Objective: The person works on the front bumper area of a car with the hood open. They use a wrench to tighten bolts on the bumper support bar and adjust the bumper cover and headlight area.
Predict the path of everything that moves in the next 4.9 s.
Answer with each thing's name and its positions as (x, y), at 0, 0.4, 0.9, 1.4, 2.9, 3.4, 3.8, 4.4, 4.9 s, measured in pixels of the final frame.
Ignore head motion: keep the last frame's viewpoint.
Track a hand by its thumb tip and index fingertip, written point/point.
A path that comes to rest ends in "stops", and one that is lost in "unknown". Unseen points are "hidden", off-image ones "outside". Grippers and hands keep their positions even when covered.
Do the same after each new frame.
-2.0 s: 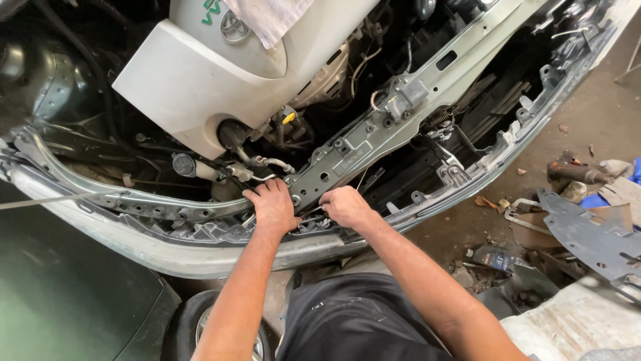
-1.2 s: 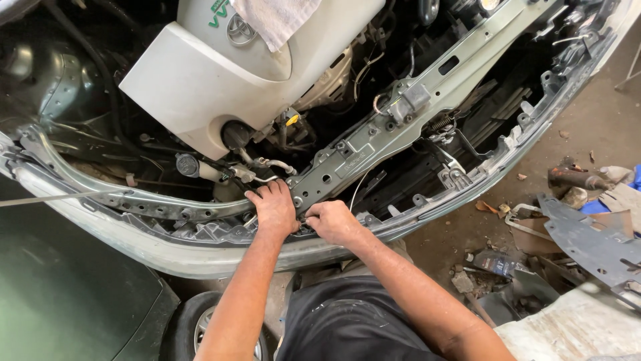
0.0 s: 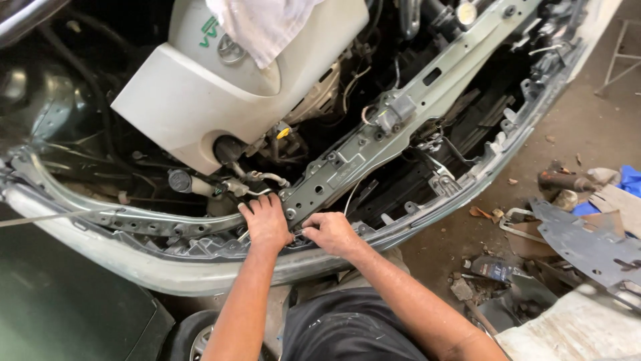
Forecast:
small metal wrench: (298, 232) (300, 231) (308, 224) (307, 225) (300, 232) (300, 233) (308, 227) (315, 232) (320, 235)
right hand: (305, 232)/(306, 224) (306, 231)/(305, 224) (320, 220)/(318, 216) (318, 222)/(316, 219) (308, 231)/(304, 228) (308, 231)/(305, 226) (321, 222)/(315, 216) (329, 226)/(323, 222) (330, 227)/(326, 223)

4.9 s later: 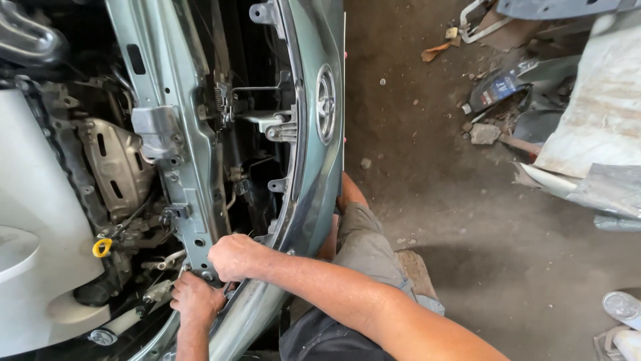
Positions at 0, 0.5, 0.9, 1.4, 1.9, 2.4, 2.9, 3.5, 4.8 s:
small metal wrench: (226, 287) (224, 285) hidden hidden hidden hidden hidden hidden (181, 300)
left hand: (233, 283)/(186, 277) (230, 285)/(187, 273) (222, 271)/(186, 274) (248, 148)/(205, 122) (194, 141)/(106, 108) (201, 130)/(113, 106) (199, 135)/(115, 116) (205, 149)/(131, 151) (185, 300)/(189, 286)
right hand: (230, 272)/(228, 268) (227, 275)/(229, 271) (228, 145)/(229, 151) (219, 102)/(240, 108) (227, 100)/(246, 114) (225, 101)/(243, 109) (203, 103)/(228, 108) (175, 107)/(203, 80) (175, 310)/(179, 299)

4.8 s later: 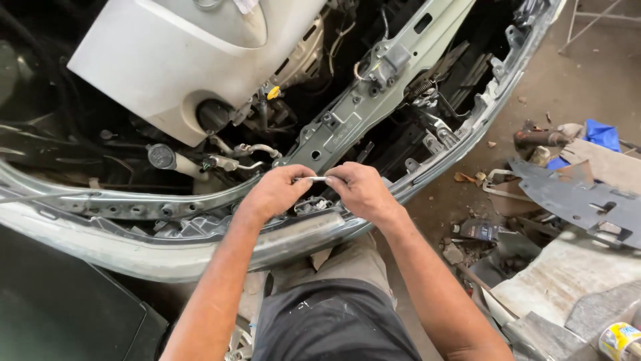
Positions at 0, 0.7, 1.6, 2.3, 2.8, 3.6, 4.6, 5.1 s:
small metal wrench: (316, 178) (301, 194) (304, 198) (297, 199) (297, 201) (300, 199) (294, 204) (304, 191)
left hand: (310, 182)/(311, 176) (295, 198)/(271, 155) (271, 198)/(255, 165) (270, 199)/(256, 173) (279, 202)/(257, 166) (281, 199)/(256, 165) (281, 198)/(257, 165) (288, 204)/(259, 166)
right hand: (327, 181)/(327, 176) (309, 195)/(309, 192) (312, 196)/(310, 193) (308, 198)/(304, 193) (306, 203)/(303, 196) (309, 199)/(305, 196) (299, 205)/(293, 202) (324, 186)/(315, 184)

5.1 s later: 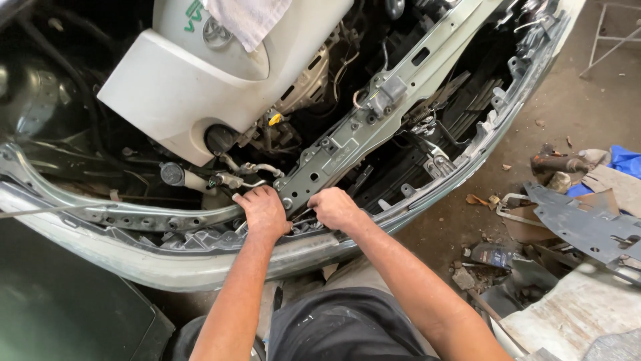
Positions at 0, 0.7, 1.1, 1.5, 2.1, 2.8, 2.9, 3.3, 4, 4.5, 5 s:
small metal wrench: (299, 214) (295, 218) (299, 215) (291, 223) (298, 212) (299, 218) (302, 214) (297, 221) (301, 219) (297, 220) (304, 215)
right hand: (319, 210)/(311, 207) (302, 217)/(300, 215) (314, 213)/(308, 209) (296, 225)/(290, 222) (312, 211)/(307, 207) (309, 216)/(305, 213) (313, 209)/(309, 206) (304, 219)/(301, 217) (310, 213)/(305, 210) (305, 220)/(300, 217) (319, 209)/(311, 205)

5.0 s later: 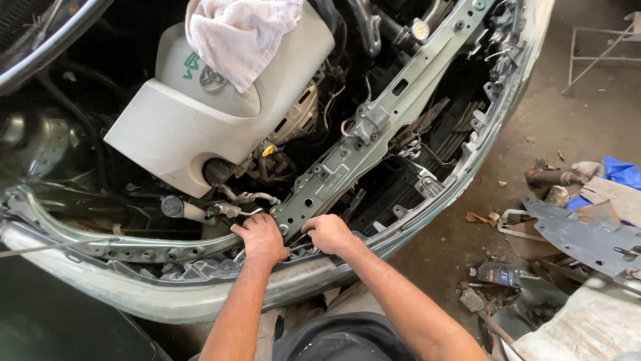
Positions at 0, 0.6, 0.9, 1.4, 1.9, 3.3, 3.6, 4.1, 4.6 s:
small metal wrench: (297, 240) (284, 251) (297, 242) (291, 247) (292, 249) (295, 244) (301, 245) (297, 246) (291, 243)
left hand: (284, 252)/(259, 217) (276, 245)/(258, 216) (285, 253)/(262, 219) (277, 246)/(261, 218) (279, 246)/(261, 218) (279, 251)/(263, 217) (286, 249)/(264, 216) (289, 251)/(263, 217) (271, 234)/(261, 216)
right hand: (312, 233)/(305, 229) (287, 253)/(283, 251) (309, 238)/(305, 235) (297, 252)/(292, 247) (295, 245)/(298, 247) (299, 246)/(297, 245) (315, 236)/(309, 234) (309, 239)/(306, 237) (293, 247)/(291, 245)

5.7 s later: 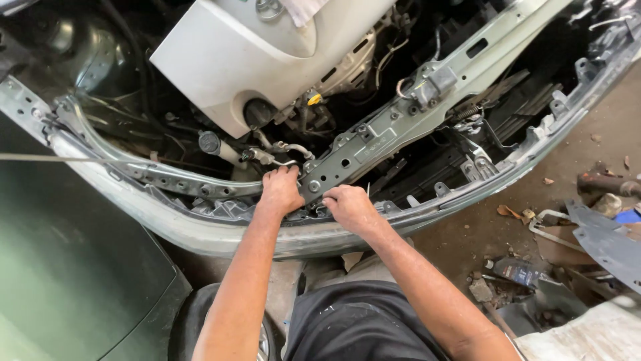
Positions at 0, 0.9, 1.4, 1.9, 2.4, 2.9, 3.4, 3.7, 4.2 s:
left hand: (299, 198)/(295, 169) (305, 201)/(293, 167) (309, 206)/(290, 168) (305, 197)/(290, 168) (310, 208)/(290, 168) stops
right hand: (325, 200)/(326, 195) (315, 208)/(316, 200) (337, 194)/(336, 189) (313, 212)/(311, 206) (340, 192)/(336, 187) (317, 212)/(314, 207) (337, 190)/(334, 186) (323, 201)/(321, 197) (339, 195)/(336, 189)

